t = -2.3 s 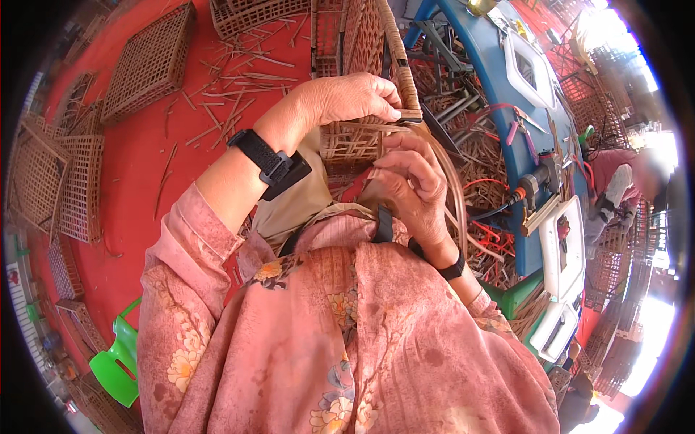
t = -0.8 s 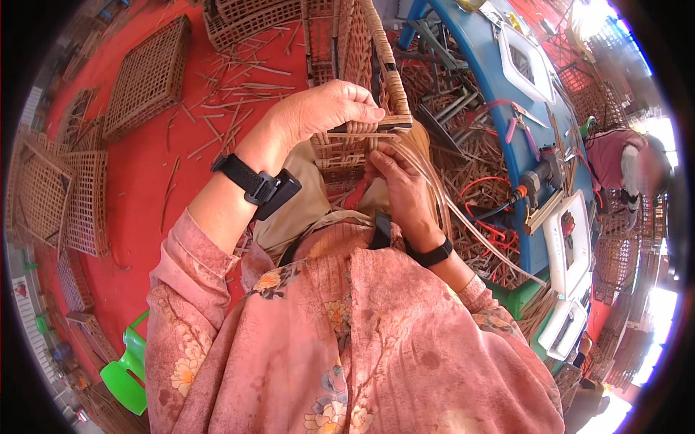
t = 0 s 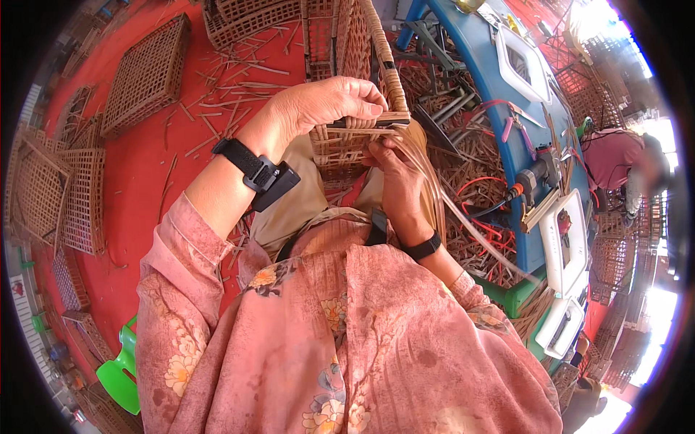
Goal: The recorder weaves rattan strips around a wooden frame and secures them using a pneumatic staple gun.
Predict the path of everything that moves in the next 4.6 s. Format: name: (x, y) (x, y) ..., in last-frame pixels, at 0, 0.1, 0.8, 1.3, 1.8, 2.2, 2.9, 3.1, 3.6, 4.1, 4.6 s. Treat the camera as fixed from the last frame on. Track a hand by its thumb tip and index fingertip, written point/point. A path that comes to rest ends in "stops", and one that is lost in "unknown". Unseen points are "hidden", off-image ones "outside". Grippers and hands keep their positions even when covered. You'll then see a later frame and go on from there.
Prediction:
woven rattan basket frame: (356, 67) (355, 68) (354, 66) (353, 66) (348, 65) (347, 65) (352, 67) (355, 59) (359, 41) (361, 54) (357, 73)
short pair of rattan strips: (378, 139) (378, 140) (380, 139) (388, 136) (382, 121) (383, 114) (385, 84) (386, 84) (374, 85) (381, 99) (380, 92)
gray pneumatic staple gun: (539, 178) (539, 178) (539, 178) (539, 178) (539, 178) (539, 178) (539, 178) (539, 178) (539, 178) (544, 163) (551, 176)
right hand: (378, 145)/(383, 143) (378, 145)/(383, 143) (382, 143)/(389, 139) (399, 141)/(402, 136) (387, 129)/(392, 119) (395, 99)/(406, 92) (393, 54)/(399, 50) (391, 61)/(395, 56) (405, 83)/(395, 75) (529, 138)/(548, 142) (542, 173)/(545, 182)

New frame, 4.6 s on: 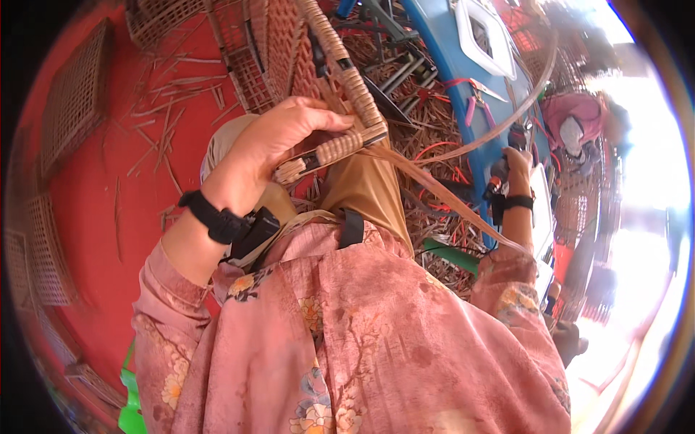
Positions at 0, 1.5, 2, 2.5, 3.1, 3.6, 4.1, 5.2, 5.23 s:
woven rattan basket frame: (304, 78) (285, 82) (279, 85) (288, 77) (294, 43) (292, 62) (299, 98) (284, 73) (284, 74)
short pair of rattan strips: (335, 100) (323, 101) (323, 106) (323, 92) (319, 89) (316, 91) (319, 105) (326, 103) (326, 104)
gray pneumatic staple gun: (515, 152) (437, 152) (432, 143) (499, 171) (513, 161) (511, 169) (506, 185) stops
pink-handled cutting pliers: (478, 105) (478, 105) (478, 105) (478, 105) (478, 105) (477, 107) (508, 87) (407, 143) (407, 142)
left hand: (346, 116)/(355, 119) (343, 118)/(354, 125) (346, 117)/(352, 126) (342, 111)/(336, 118) (336, 137)/(322, 145) (327, 130)/(316, 146) (301, 77)/(307, 84) (337, 88)/(338, 88) (338, 90)/(340, 91)
right hand: (504, 147)/(507, 156) (472, 234)/(460, 188) (457, 222)/(459, 196) (504, 216)/(500, 185) (498, 156)/(506, 157) (468, 105)/(482, 111) (517, 103)/(513, 100) (431, 165)/(418, 110) (430, 167)/(416, 114)

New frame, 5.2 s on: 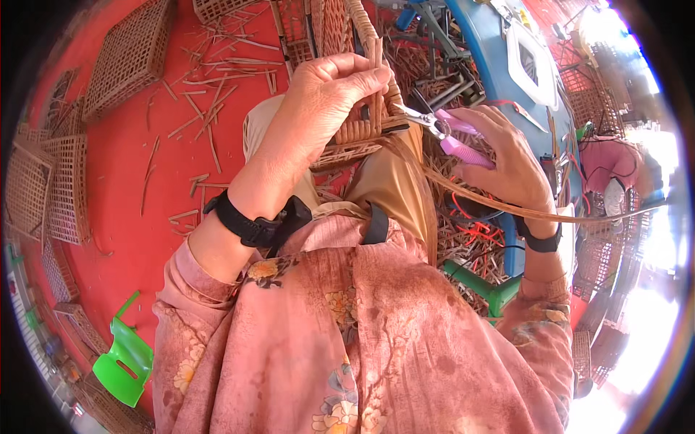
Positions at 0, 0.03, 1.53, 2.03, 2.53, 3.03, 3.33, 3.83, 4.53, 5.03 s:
woven rattan basket frame: (342, 52) (343, 53) (353, 74) (355, 78) (348, 83) (321, 58) (313, 67) (307, 87) (309, 80) (312, 88)
long pair of rattan strips: (445, 184) (445, 184) (445, 184) (445, 184) (447, 180) (353, 298) (392, 55) (398, 71) (357, 28) (354, 55)
pink-handled cutting pliers: (445, 130) (445, 131) (538, 123) (522, 124) (522, 131) stops
left hand: (388, 73)/(388, 77) (388, 75)/(391, 80) (370, 161)/(367, 115) (363, 150)/(362, 120) (395, 167)/(422, 150) (464, 123)/(468, 110) (365, 104)/(351, 106) (355, 111)/(326, 126) (346, 117)/(328, 128) (350, 113)/(325, 131)
right hand: (465, 165)/(459, 111) (464, 168)/(457, 114) (522, 123)/(543, 121) (516, 117)/(538, 105) (417, 180)/(417, 161) (356, 198)/(353, 186) (397, 91)/(377, 94) (422, 106)/(401, 103) (359, 45)/(343, 49) (345, 36)/(334, 37)

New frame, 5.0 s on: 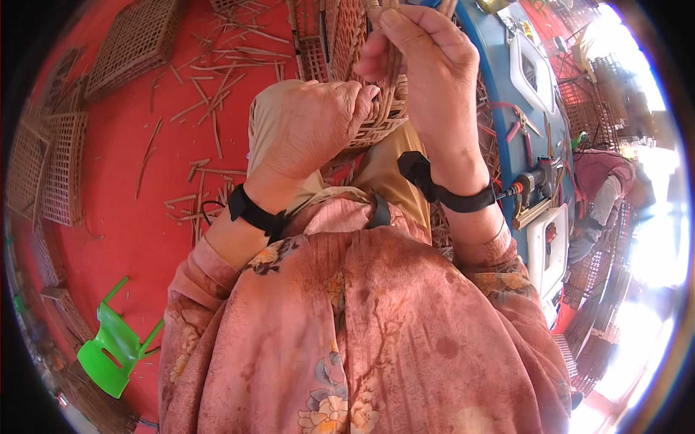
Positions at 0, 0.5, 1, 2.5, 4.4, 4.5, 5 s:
woven rattan basket frame: (347, 63) (369, 61) (382, 61) (401, 60) (409, 63) stops
long pair of rattan strips: (391, 38) (367, 35) (455, 75) (432, 69) (457, 167) (459, 168) (408, 156)
left hand: (374, 93)/(348, 108) (382, 122)/(391, 99) (383, 124)/(389, 103) (404, 117)/(406, 104) (406, 106)/(402, 104) stops
right hand: (387, 20)/(374, 20) (361, 24)/(366, 20) (497, 75)/(503, 57) (394, 146)/(400, 135) (476, 200)/(475, 174) (477, 200)/(478, 176) (416, 163)/(403, 158)

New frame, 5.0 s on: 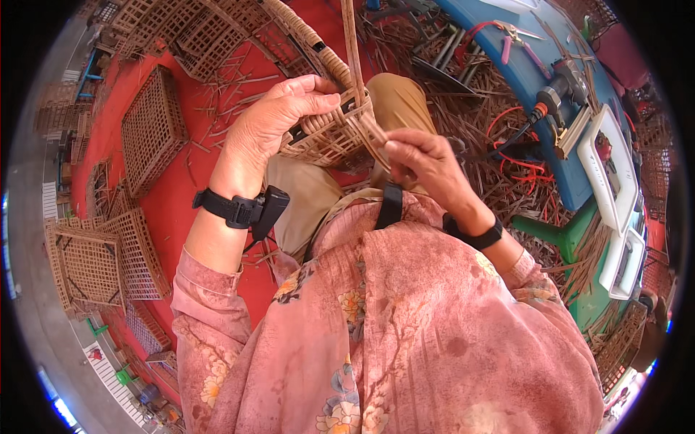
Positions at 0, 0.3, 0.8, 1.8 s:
long pair of rattan strips: (378, 141) (369, 133) (363, 130) (361, 125)
right hand: (390, 143)/(380, 143) (376, 143)/(369, 145) (365, 138)/(358, 135) (359, 125)/(360, 129)

